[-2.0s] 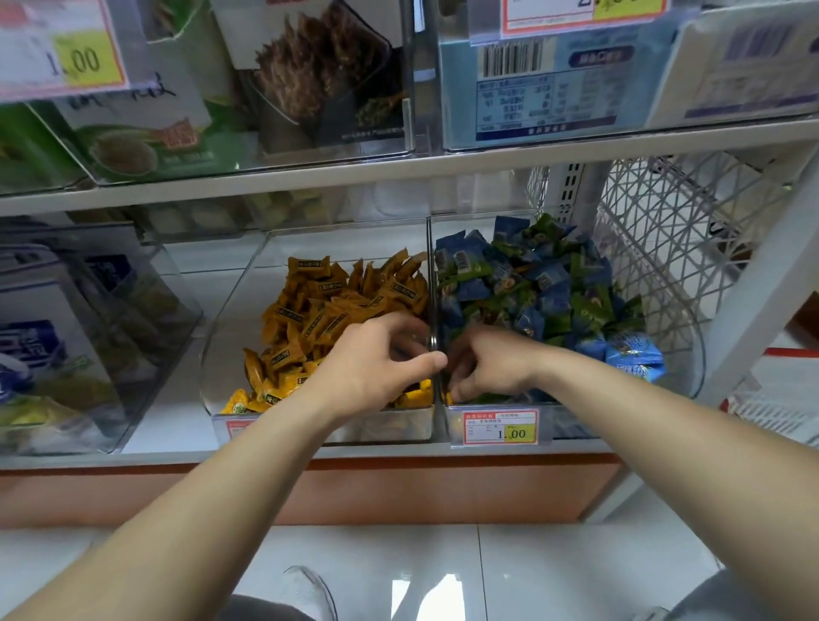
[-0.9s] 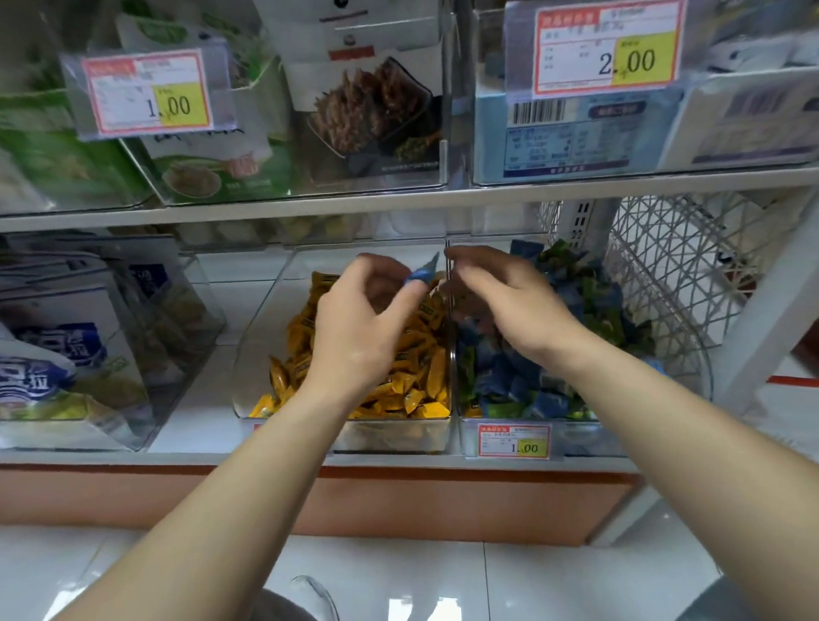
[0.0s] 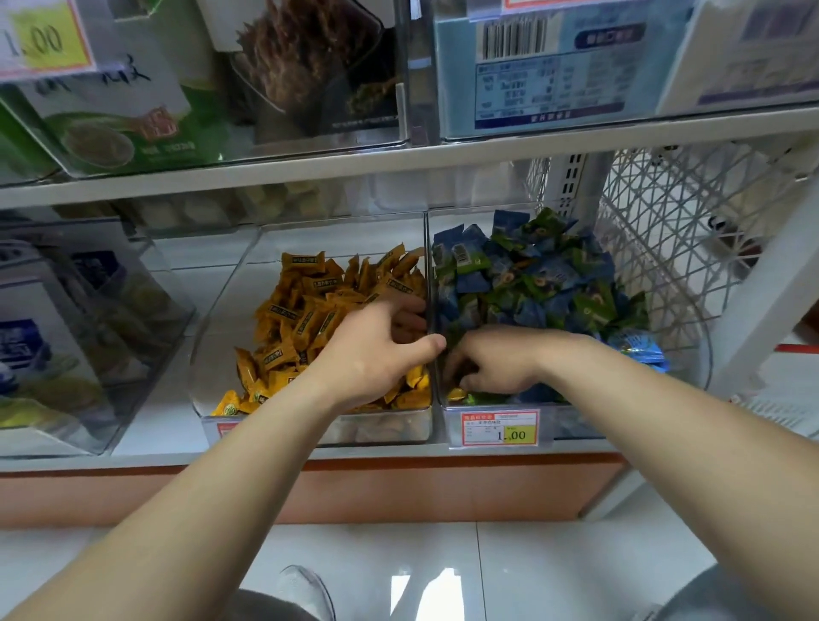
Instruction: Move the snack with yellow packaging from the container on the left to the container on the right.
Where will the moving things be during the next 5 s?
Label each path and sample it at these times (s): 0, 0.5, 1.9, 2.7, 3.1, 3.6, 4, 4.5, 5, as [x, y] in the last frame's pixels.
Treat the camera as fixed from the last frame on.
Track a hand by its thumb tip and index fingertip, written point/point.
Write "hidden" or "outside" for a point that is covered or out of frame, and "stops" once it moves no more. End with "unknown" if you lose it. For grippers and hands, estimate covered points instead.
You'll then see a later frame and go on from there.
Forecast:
yellow snack packet: [457, 394] [458, 388] hidden [453, 285] hidden hidden hidden hidden hidden
left hand: [443, 336]/[428, 303] [444, 336]/[425, 299] [440, 334]/[427, 321] [457, 288]/[453, 265] [428, 325]/[407, 299] [454, 351]/[426, 310] [469, 284]/[455, 251] [447, 288]/[432, 264] [508, 301]/[456, 277]
right hand: [457, 380]/[443, 383] [469, 380]/[460, 376] [446, 382]/[447, 386] [459, 279]/[455, 275] [465, 322]/[447, 312] [439, 323]/[442, 323] [473, 274]/[472, 261] [597, 284]/[606, 239] [575, 282]/[564, 233]

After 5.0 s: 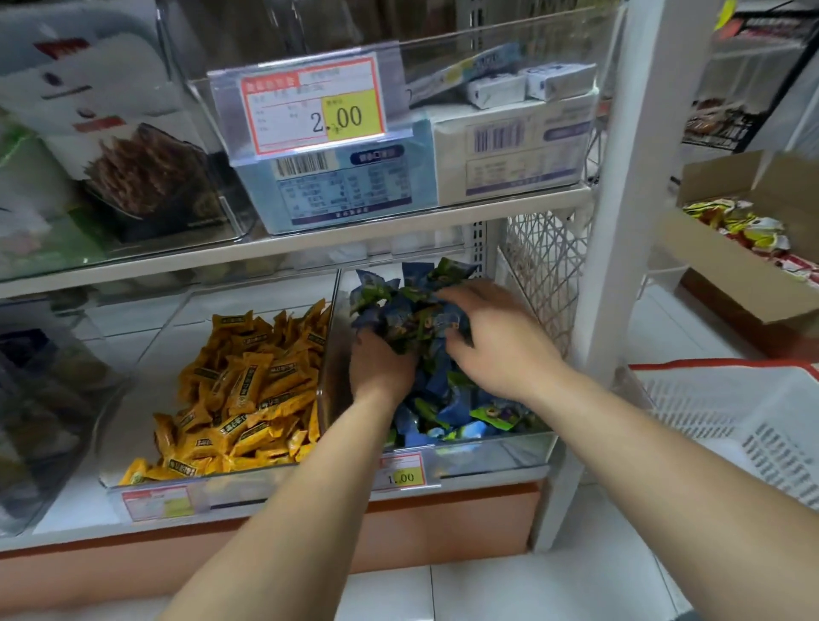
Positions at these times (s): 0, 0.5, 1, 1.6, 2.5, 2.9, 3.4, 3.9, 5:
yellow snack packet: hidden hidden hidden [399, 320] [395, 317] [465, 286] [411, 299] [279, 380] hidden
yellow snack packet: hidden hidden hidden hidden [428, 392] [429, 393] [378, 341] [237, 336] hidden
left hand: [415, 345]/[370, 325] [429, 359]/[404, 321] [446, 370]/[424, 327] [419, 355]/[408, 315] [398, 328]/[393, 294] [450, 369]/[438, 351] [370, 325]/[376, 303] [263, 327]/[255, 317] [327, 329]/[335, 301]
right hand: [450, 329]/[440, 285] [435, 359]/[431, 316] [441, 354]/[431, 317] [436, 319]/[427, 262] [394, 347]/[381, 304] [457, 302]/[459, 273] [393, 307]/[396, 312] [288, 354]/[300, 327] [358, 294]/[354, 299]

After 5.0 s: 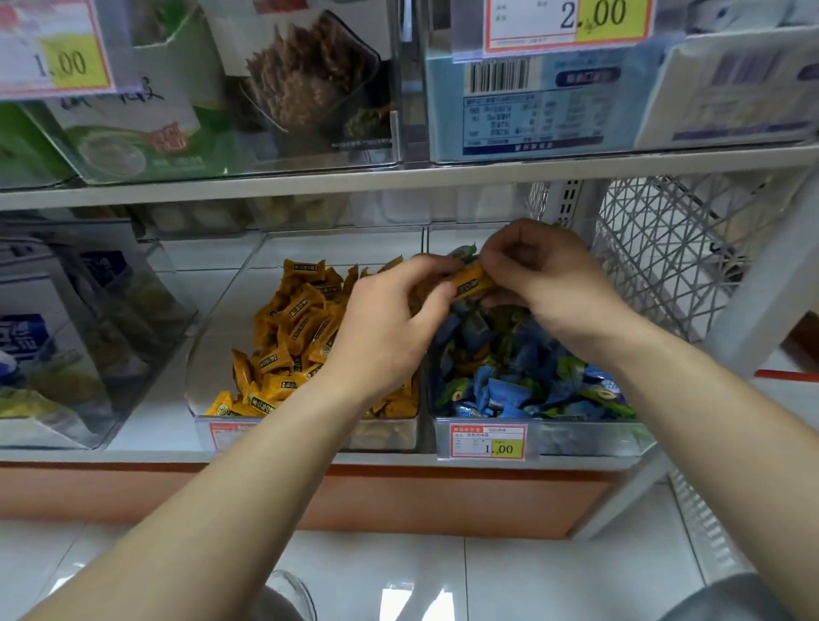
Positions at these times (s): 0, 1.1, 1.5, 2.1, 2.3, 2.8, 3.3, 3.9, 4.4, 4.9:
bunch of yellow snack packets: hidden [468, 366] [478, 305] [448, 294] [409, 288] [338, 312] [338, 312] [338, 312] [338, 312] hidden
yellow snack packet: hidden hidden hidden hidden hidden hidden [500, 312] [494, 297] [458, 311] [374, 305]
left hand: [451, 282]/[457, 254] [435, 347]/[417, 319] [439, 311]/[417, 260] [466, 304]/[447, 263] [415, 293]/[402, 263] [448, 349]/[425, 312] [444, 351]/[429, 304] [448, 325]/[429, 300] [490, 314]/[482, 269] [376, 313]/[359, 285]
right hand: [483, 249]/[483, 253] [463, 366]/[453, 369] [481, 277]/[475, 295] [453, 283]/[459, 276] [482, 251]/[477, 260] [483, 321]/[484, 306] [486, 348]/[499, 309] [474, 264]/[477, 254] [467, 280]/[474, 292] [510, 267]/[507, 275]

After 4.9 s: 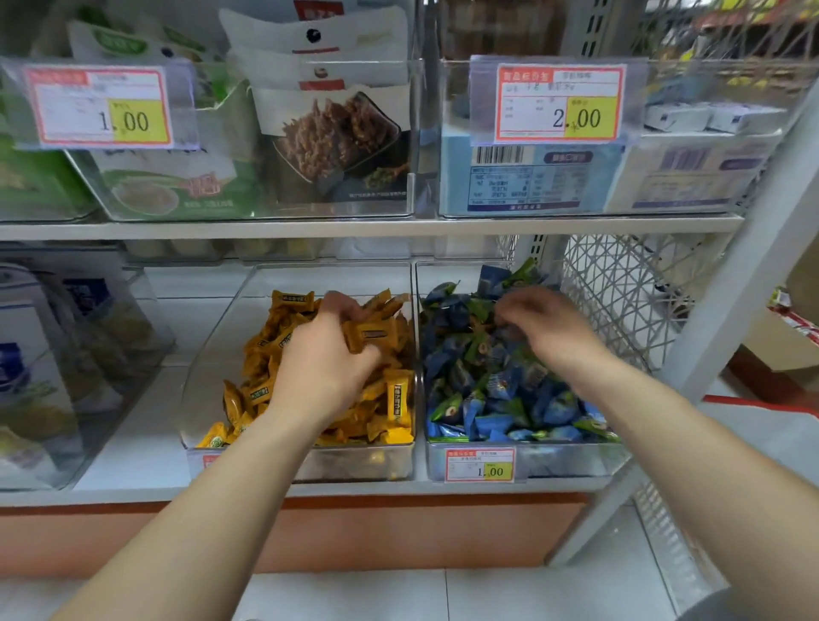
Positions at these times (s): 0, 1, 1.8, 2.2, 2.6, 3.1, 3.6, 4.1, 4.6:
yellow snack packet: [374, 335] [329, 341] [329, 341] [329, 341] [329, 341] [329, 341] hidden hidden hidden
yellow snack packet: hidden hidden hidden hidden hidden [484, 303] [391, 314] hidden hidden
left hand: [375, 343]/[360, 317] [442, 377]/[421, 331] [427, 352]/[405, 331] [442, 376]/[420, 340] [442, 378]/[418, 339] [447, 359]/[427, 326] [394, 323]/[386, 301] [441, 375]/[421, 333] [443, 374]/[422, 337]
right hand: [497, 302]/[494, 309] [470, 307]/[470, 302] [445, 317]/[436, 311] [425, 351]/[418, 314] [430, 357]/[422, 330] [461, 329]/[478, 321] [468, 344]/[466, 318] [422, 358]/[418, 295] [447, 343]/[448, 315]

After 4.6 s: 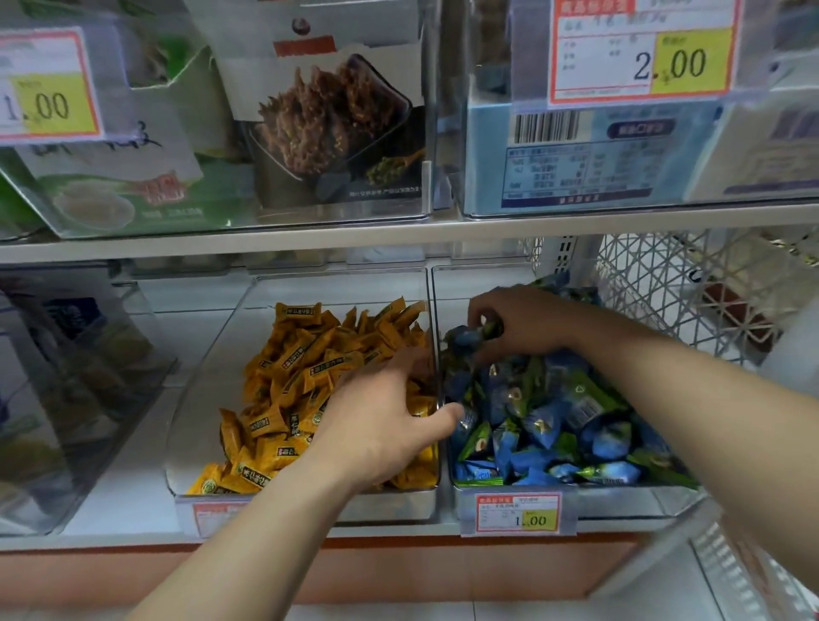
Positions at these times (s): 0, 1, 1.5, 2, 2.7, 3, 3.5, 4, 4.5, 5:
yellow snack packet: hidden [505, 353] [376, 347] hidden hidden hidden hidden hidden hidden hidden
left hand: [469, 406]/[442, 358] [467, 399]/[440, 351] [392, 348]/[369, 305] [466, 399]/[442, 344] [386, 350]/[365, 316] [470, 407]/[447, 357] [473, 414]/[442, 347] [470, 414]/[440, 345] stops
right hand: [469, 360]/[469, 327] [498, 369]/[485, 348] [470, 318]/[468, 323] [522, 370]/[516, 377] [466, 298]/[458, 304] [445, 390]/[438, 355] [510, 316]/[527, 314] [442, 367]/[442, 344] [440, 383]/[448, 356] [451, 343]/[444, 324]

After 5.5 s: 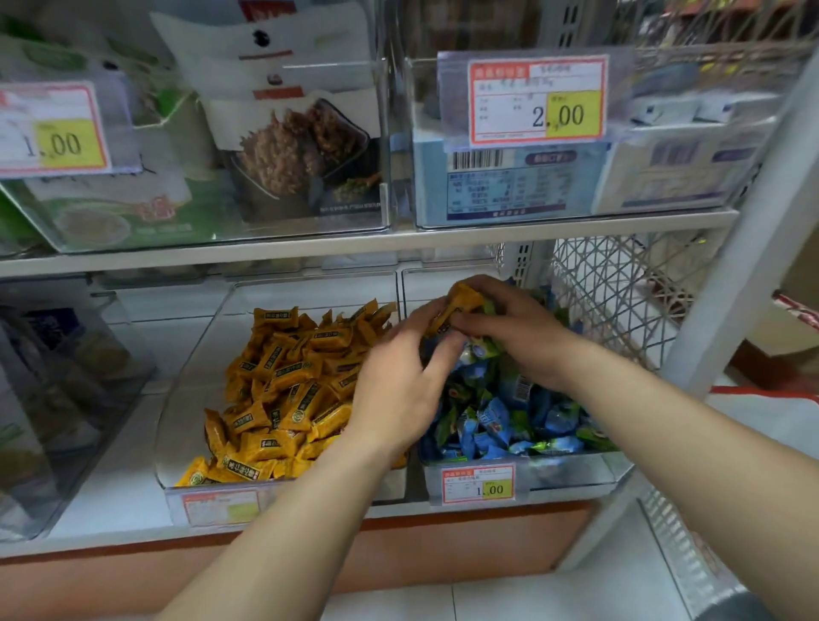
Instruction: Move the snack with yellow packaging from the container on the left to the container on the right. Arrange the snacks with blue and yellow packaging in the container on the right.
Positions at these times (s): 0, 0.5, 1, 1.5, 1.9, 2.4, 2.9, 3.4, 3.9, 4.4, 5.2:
yellow snack packet: [458, 305] [372, 320] hidden hidden hidden hidden hidden hidden hidden hidden hidden
blue and green snack packet: [468, 351] [383, 368] [379, 391] hidden hidden hidden hidden hidden hidden hidden hidden
yellow snack packet: hidden hidden hidden hidden hidden [450, 320] [355, 346] [361, 354] [363, 354] [372, 348] [417, 330]
left hand: [459, 334]/[445, 296] [372, 336]/[365, 315] [325, 356]/[316, 341] [420, 368]/[406, 334] [423, 374]/[412, 337] [422, 355]/[403, 315] [368, 349]/[354, 325] [376, 353]/[366, 328] [378, 358]/[368, 336] [385, 350]/[370, 327] [436, 332]/[422, 313]
right hand: [451, 322]/[448, 300] [484, 321]/[488, 299] [373, 385]/[364, 364] [469, 355]/[497, 370] [465, 331]/[444, 327] [454, 307]/[450, 300] [433, 318]/[415, 315] [421, 330]/[450, 339] [421, 351]/[418, 341] [437, 347]/[427, 337] [445, 348]/[444, 346]

